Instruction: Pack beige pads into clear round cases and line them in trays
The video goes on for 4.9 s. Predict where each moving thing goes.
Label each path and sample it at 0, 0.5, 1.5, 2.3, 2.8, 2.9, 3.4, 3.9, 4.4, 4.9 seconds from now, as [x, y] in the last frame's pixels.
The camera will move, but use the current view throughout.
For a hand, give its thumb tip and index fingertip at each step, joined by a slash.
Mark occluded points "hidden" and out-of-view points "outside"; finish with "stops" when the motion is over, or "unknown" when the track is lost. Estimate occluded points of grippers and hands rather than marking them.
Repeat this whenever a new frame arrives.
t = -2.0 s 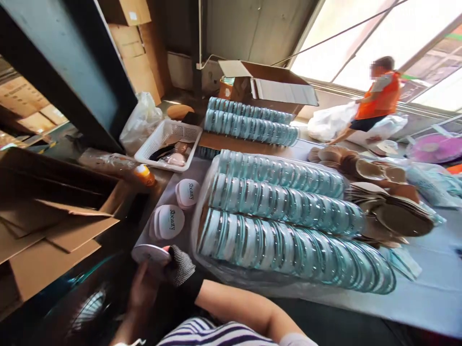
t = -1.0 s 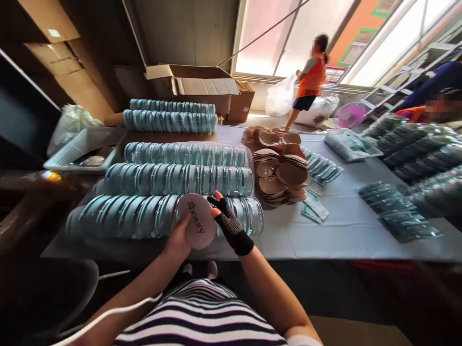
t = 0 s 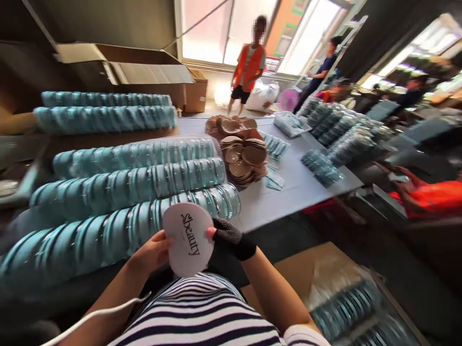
stack of white oval 'Sbeauty' cards: [188, 238] [191, 242] [194, 219] [193, 205] [197, 199] [196, 191] [233, 176] [234, 178] [235, 180] [222, 185]
white oval 'Sbeauty' card: hidden hidden hidden hidden [245, 192] [257, 196] [235, 205] hidden hidden hidden
left hand: [180, 233]/[187, 226] [185, 227]/[185, 221] [188, 214]/[188, 206] [193, 216]/[190, 210] [193, 203]/[191, 199] [194, 196]/[192, 191] [229, 179]/[228, 175] [230, 181]/[230, 175] [234, 183]/[231, 179] [224, 190]/[223, 189]
right hand: [205, 227]/[199, 226] [214, 229]/[204, 223] [220, 204]/[208, 200] [217, 204]/[220, 189] [248, 205]/[244, 205] [259, 207]/[256, 207] [239, 214]/[241, 214] [236, 211]/[234, 211] [254, 185]/[256, 178] [234, 195]/[235, 189]

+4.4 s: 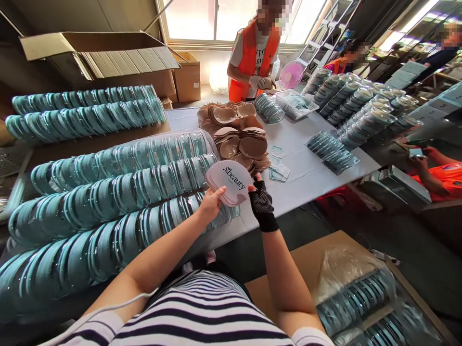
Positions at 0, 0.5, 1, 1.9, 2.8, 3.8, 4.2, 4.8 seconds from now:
stack of white oval 'Sbeauty' cards: [229, 182] [214, 189] [203, 179] [207, 182] [187, 189] [184, 188] [186, 192] [156, 194]
white oval 'Sbeauty' card: hidden [221, 189] [229, 231] hidden hidden hidden hidden hidden
left hand: [227, 186]/[225, 180] [216, 196]/[215, 193] [201, 184]/[200, 177] [205, 185]/[203, 179] [185, 193]/[184, 189] [182, 192]/[181, 186] [183, 197]/[183, 192] [154, 200]/[154, 195]
right hand: [251, 187]/[254, 176] [227, 201]/[229, 192] [237, 242]/[235, 239] [221, 215]/[217, 218] [232, 221]/[234, 218] [203, 228]/[202, 230] [211, 202]/[214, 192] [215, 246]/[217, 239]

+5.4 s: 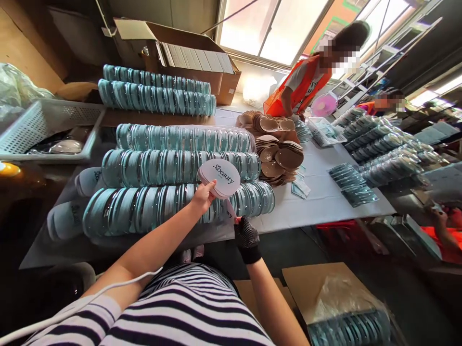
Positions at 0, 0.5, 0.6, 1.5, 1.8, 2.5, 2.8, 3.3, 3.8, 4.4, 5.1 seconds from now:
stack of white oval 'Sbeauty' cards: [219, 178] [218, 179] [217, 177] [196, 171] [201, 174] [200, 174] [200, 178] [178, 176] [181, 176] [182, 180] [183, 180]
white oval 'Sbeauty' card: hidden hidden hidden [230, 225] [216, 210] hidden hidden hidden hidden hidden hidden
white oval 'Sbeauty' card: hidden hidden hidden hidden hidden hidden hidden [223, 198] [199, 214] hidden hidden
left hand: [216, 181]/[215, 175] [214, 181]/[213, 175] [214, 181]/[213, 175] [193, 174]/[193, 170] [196, 178]/[197, 171] [196, 178]/[196, 171] [196, 182]/[197, 178] [175, 180]/[176, 175] [177, 180]/[177, 175] stops
right hand: [237, 218]/[235, 220] [223, 216]/[219, 216] [223, 212]/[219, 214] [237, 233]/[239, 233] [216, 222]/[218, 219] [205, 218]/[203, 216] [220, 191]/[227, 182] [223, 213]/[224, 213] [201, 228]/[203, 228] [199, 213]/[201, 216] [206, 193]/[210, 185]

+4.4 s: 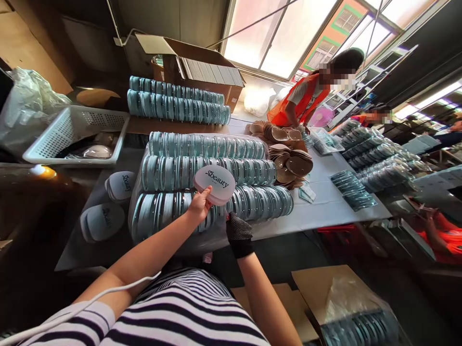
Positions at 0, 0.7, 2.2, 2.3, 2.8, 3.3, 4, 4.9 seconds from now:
stack of white oval 'Sbeauty' cards: [214, 185] [217, 185] [207, 204] [207, 205] [208, 214] [206, 223] [211, 215] [215, 218]
left hand: [211, 186]/[210, 182] [214, 188]/[212, 182] [204, 208]/[204, 206] [204, 209]/[205, 207] [199, 207]/[207, 206] [204, 214]/[213, 215] [196, 216]/[203, 212] [199, 227]/[201, 226]
right hand: [228, 216]/[228, 218] [242, 197]/[241, 190] [221, 210]/[228, 198] [220, 211]/[231, 196] [223, 213]/[222, 203] [227, 201]/[211, 194] [225, 214]/[219, 209] [228, 235]/[220, 222]

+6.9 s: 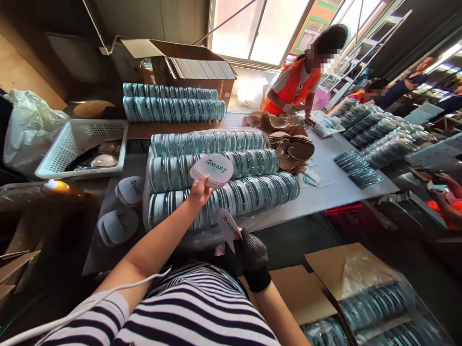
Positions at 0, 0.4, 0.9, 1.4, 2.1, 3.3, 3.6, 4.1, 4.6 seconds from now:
stack of white oval 'Sbeauty' cards: [212, 170] [213, 172] [213, 172] [205, 182] [186, 177] [190, 187] [193, 194] [188, 195] [182, 196]
white oval 'Sbeauty' card: [229, 229] [219, 213] hidden hidden hidden hidden hidden hidden hidden
white oval 'Sbeauty' card: hidden hidden hidden [221, 182] [203, 213] hidden hidden hidden hidden
left hand: [210, 175]/[208, 169] [211, 176]/[210, 171] [212, 176]/[210, 171] [209, 190]/[209, 187] [185, 180]/[182, 178] [187, 193]/[187, 191] [192, 202]/[193, 202] [187, 201]/[188, 198] [182, 198]/[184, 196]
right hand: [236, 231]/[233, 228] [223, 219]/[223, 220] [215, 218]/[211, 216] [228, 186]/[228, 181] [205, 219]/[207, 216] [208, 192]/[215, 177] [202, 197]/[215, 181] [206, 198]/[211, 184] [222, 199]/[227, 196]

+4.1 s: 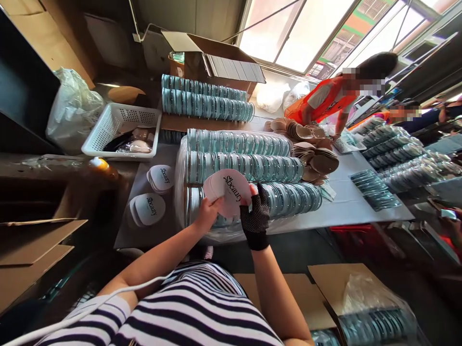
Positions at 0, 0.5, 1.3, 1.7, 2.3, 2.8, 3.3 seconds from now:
stack of white oval 'Sbeauty' cards: [226, 192] [220, 192] [204, 171] [202, 171] [200, 170] [199, 170] [214, 182]
white oval 'Sbeauty' card: hidden [253, 193] [216, 216] [215, 210] hidden hidden hidden
left hand: [224, 198]/[224, 195] [222, 195]/[221, 192] [202, 175]/[198, 173] [201, 176]/[197, 173] [197, 175]/[196, 172] [200, 177]/[199, 176] [209, 188]/[207, 185]
right hand: [244, 198]/[249, 185] [260, 201]/[260, 199] [221, 218]/[221, 219] [219, 215]/[219, 218] [210, 218]/[207, 213] [211, 207]/[209, 208] [236, 190]/[243, 176]

